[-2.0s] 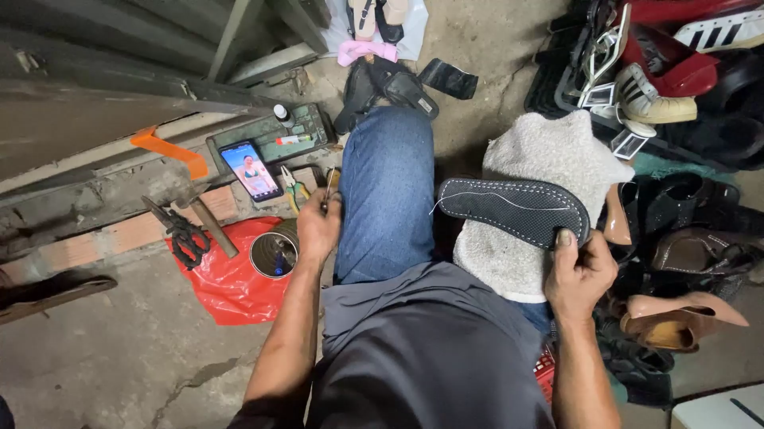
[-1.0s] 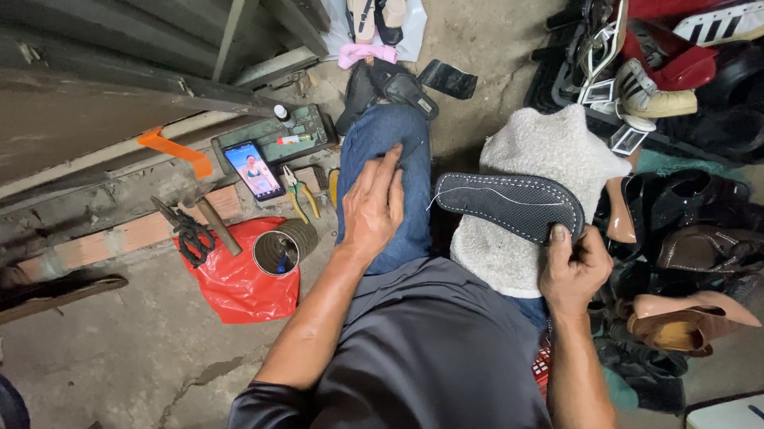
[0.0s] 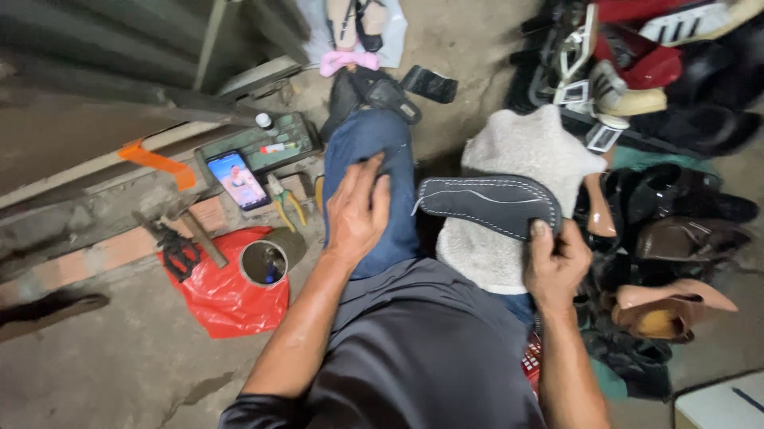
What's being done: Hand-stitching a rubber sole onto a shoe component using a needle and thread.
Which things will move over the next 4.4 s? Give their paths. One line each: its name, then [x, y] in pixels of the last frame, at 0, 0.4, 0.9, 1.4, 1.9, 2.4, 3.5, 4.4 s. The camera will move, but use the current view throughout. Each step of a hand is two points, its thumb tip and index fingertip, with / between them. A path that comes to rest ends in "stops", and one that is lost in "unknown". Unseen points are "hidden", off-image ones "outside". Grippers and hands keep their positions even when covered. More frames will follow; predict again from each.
black rubber sole with white stitching: [491, 205] [495, 202] [493, 195] [493, 196] [491, 197] [454, 203] [462, 201] [466, 204]
wooden-handled stitching awl: hidden [462, 192] [505, 206] [502, 205] [473, 208] hidden [434, 229] [434, 229]
left hand: [385, 175]/[386, 155] [450, 216]/[465, 194] [493, 224]/[527, 210] [487, 224]/[521, 208] [455, 226]/[485, 212] [428, 220]/[457, 207] [230, 196]/[207, 165] [235, 207]/[218, 182]
right hand: [543, 223]/[538, 236] [532, 218]/[534, 232] [526, 217]/[536, 238] [525, 216]/[538, 241] [495, 221]/[509, 213] [454, 226]/[473, 226] [478, 219]/[489, 231] [486, 219]/[495, 233]

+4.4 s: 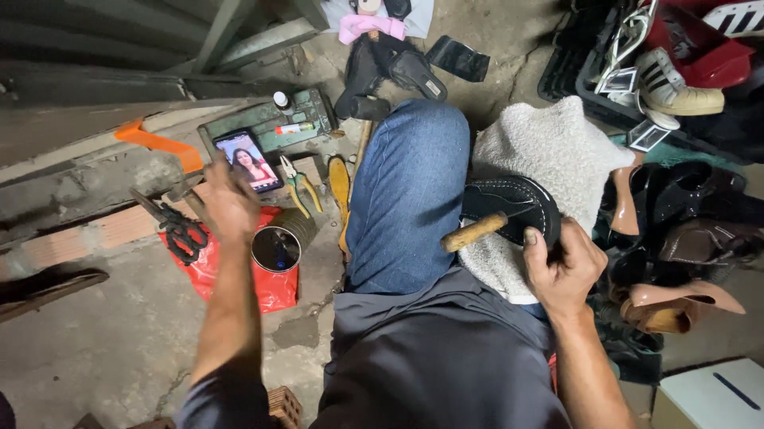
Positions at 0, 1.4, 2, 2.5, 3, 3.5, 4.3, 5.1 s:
black rubber sole with white stitching: [511, 207] [487, 216] [490, 217] [484, 222] [484, 218] [484, 218] [506, 208] [505, 202]
wooden-handled stitching awl: [475, 232] [466, 197] [469, 198] [451, 207] [387, 208] [438, 220] [470, 209] [460, 199]
white thread: [511, 201] [498, 190] [497, 191] [493, 205] [440, 184] [463, 198] [489, 198] [493, 194]
left hand: [242, 182]/[223, 154] [460, 212]/[467, 207] [469, 212]/[465, 215] [479, 231]/[447, 220] [417, 221]/[390, 225] [458, 231]/[459, 234] [491, 218]/[464, 231] [475, 205]/[482, 192]
right hand: [534, 227]/[539, 240] [509, 222]/[509, 211] [523, 222]/[519, 206] [519, 238]/[530, 192] [576, 250]/[557, 258] [469, 245]/[509, 200] [514, 227]/[536, 249] [513, 218]/[530, 245]

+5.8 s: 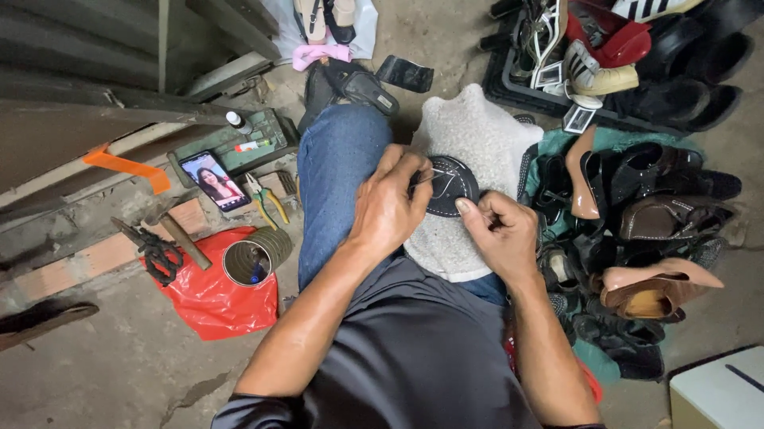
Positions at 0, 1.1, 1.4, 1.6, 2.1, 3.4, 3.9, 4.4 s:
black rubber sole with white stitching: [449, 186] [439, 186] [428, 194] [428, 194] [428, 194] [453, 186] [452, 187] [453, 180]
wooden-handled stitching awl: [418, 181] [358, 223] [286, 222] [320, 223] [414, 210] [458, 195] [457, 198] hidden
white thread: [443, 184] [411, 203] [368, 199] [376, 195] [472, 187] [472, 187] [472, 187] hidden
left hand: [427, 178]/[429, 168] [369, 234]/[378, 241] [306, 227]/[301, 222] [346, 217]/[344, 199] [415, 218]/[424, 221] [444, 224]/[463, 194] [437, 218]/[463, 203] [408, 201]/[435, 190]
right hand: [461, 203]/[483, 228] [462, 205]/[481, 227] [513, 192]/[518, 216] [527, 199]/[548, 181] [472, 200]/[466, 222] [481, 209]/[489, 219] [479, 208]/[484, 216] [449, 201]/[467, 203]

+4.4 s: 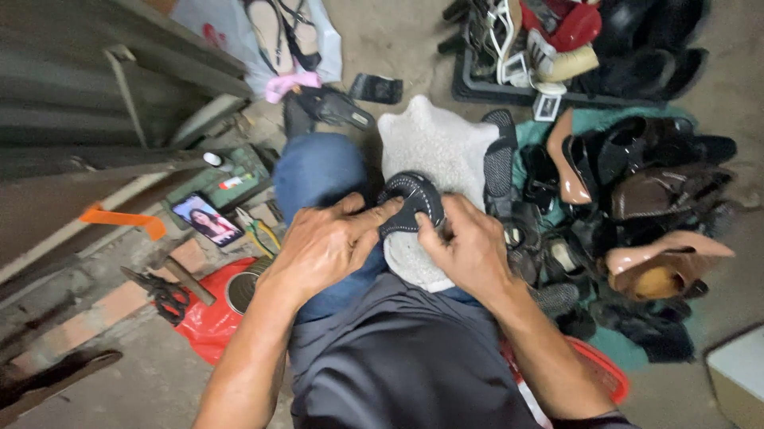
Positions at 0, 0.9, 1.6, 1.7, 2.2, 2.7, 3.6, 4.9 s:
black rubber sole with white stitching: [411, 199] [392, 221] [385, 223] [384, 221] [385, 221] [386, 223] [396, 217] [413, 198]
wooden-handled stitching awl: hidden hidden hidden hidden hidden [368, 211] [329, 230] [374, 210]
white thread: hidden hidden hidden hidden [400, 215] [401, 208] [383, 203] [400, 193]
left hand: [373, 224]/[400, 209] [370, 225]/[382, 204] [363, 220]/[372, 209] [359, 219]/[371, 208] [362, 217]/[364, 211] [373, 224]/[368, 213] [351, 227]/[352, 225] [389, 208]/[396, 197]
right hand: [418, 217]/[435, 217] [420, 210]/[424, 184] [445, 194]/[453, 172] [439, 188]/[449, 159] [419, 220]/[404, 222] [418, 220]/[406, 182] [411, 253]/[408, 219] [426, 214]/[449, 233]

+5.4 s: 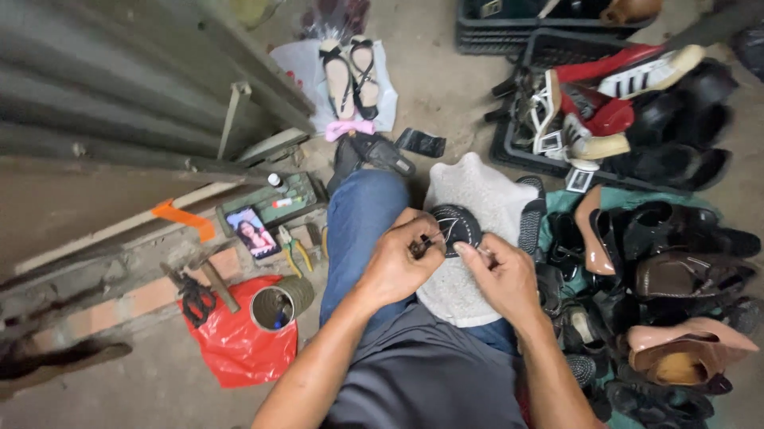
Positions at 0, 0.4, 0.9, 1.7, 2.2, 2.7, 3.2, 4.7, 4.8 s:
black rubber sole with white stitching: [455, 228] [422, 241] [422, 241] [433, 239] [435, 238] [458, 238] [457, 232] [423, 239] [421, 241]
wooden-handled stitching awl: [419, 247] [340, 278] [406, 258] [430, 271] [438, 271] [429, 234] [455, 240] hidden hidden
white thread: [446, 228] [386, 250] [456, 226] [456, 226] [456, 226] [456, 226] [456, 226] hidden hidden
left hand: [435, 247]/[443, 239] [356, 274]/[363, 268] [413, 255]/[421, 245] [428, 262]/[443, 246] [434, 262]/[447, 251] [415, 254]/[431, 231] [435, 257]/[457, 244] [411, 248]/[421, 224] [413, 244]/[428, 228]
right hand: [462, 250]/[481, 268] [518, 236]/[521, 261] [455, 246]/[456, 223] [451, 265]/[469, 262] [451, 261]/[467, 270] [480, 255]/[481, 259] [470, 254]/[474, 259] [486, 240]/[499, 231] [456, 242]/[461, 219]

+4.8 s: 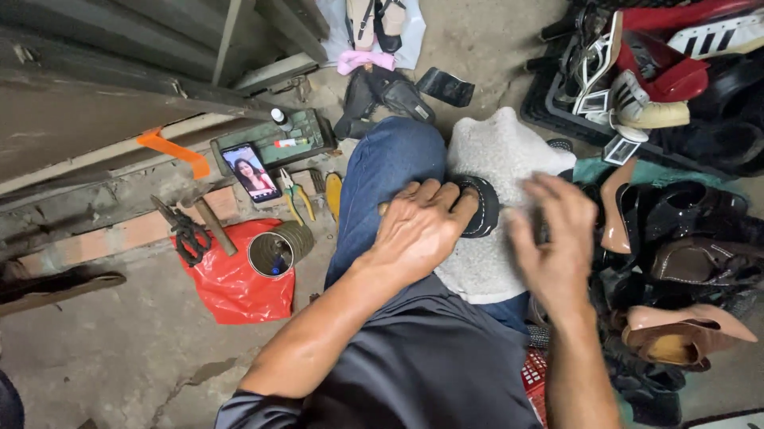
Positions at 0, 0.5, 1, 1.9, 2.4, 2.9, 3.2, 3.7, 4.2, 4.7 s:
black rubber sole with white stitching: [476, 206] [480, 206] [478, 206] [477, 208] [487, 203] [493, 202] [475, 208] [475, 208] [485, 207] [488, 203]
wooden-handled stitching awl: hidden hidden [464, 201] [452, 214] [474, 226] [466, 215] [355, 237] [453, 229] [462, 233] [478, 236]
white thread: hidden [510, 206] [508, 209] [469, 207] [485, 213] [488, 205] [435, 214] [402, 203] stops
left hand: [457, 206]/[476, 190] [461, 204]/[472, 197] [471, 211]/[455, 202] [460, 217]/[466, 204] [478, 217]/[456, 231] [477, 211]/[474, 211] [379, 239]/[388, 226] [459, 223]/[471, 210] [464, 220]/[487, 208] [473, 221]/[494, 203]
right hand: [507, 210]/[518, 184] [522, 220]/[520, 205] [505, 227]/[507, 187] [463, 238]/[500, 188] [486, 232]/[509, 237] [486, 232]/[506, 235] [564, 209]/[560, 227] [497, 219]/[510, 179] [508, 232]/[526, 195] [482, 230]/[508, 249]

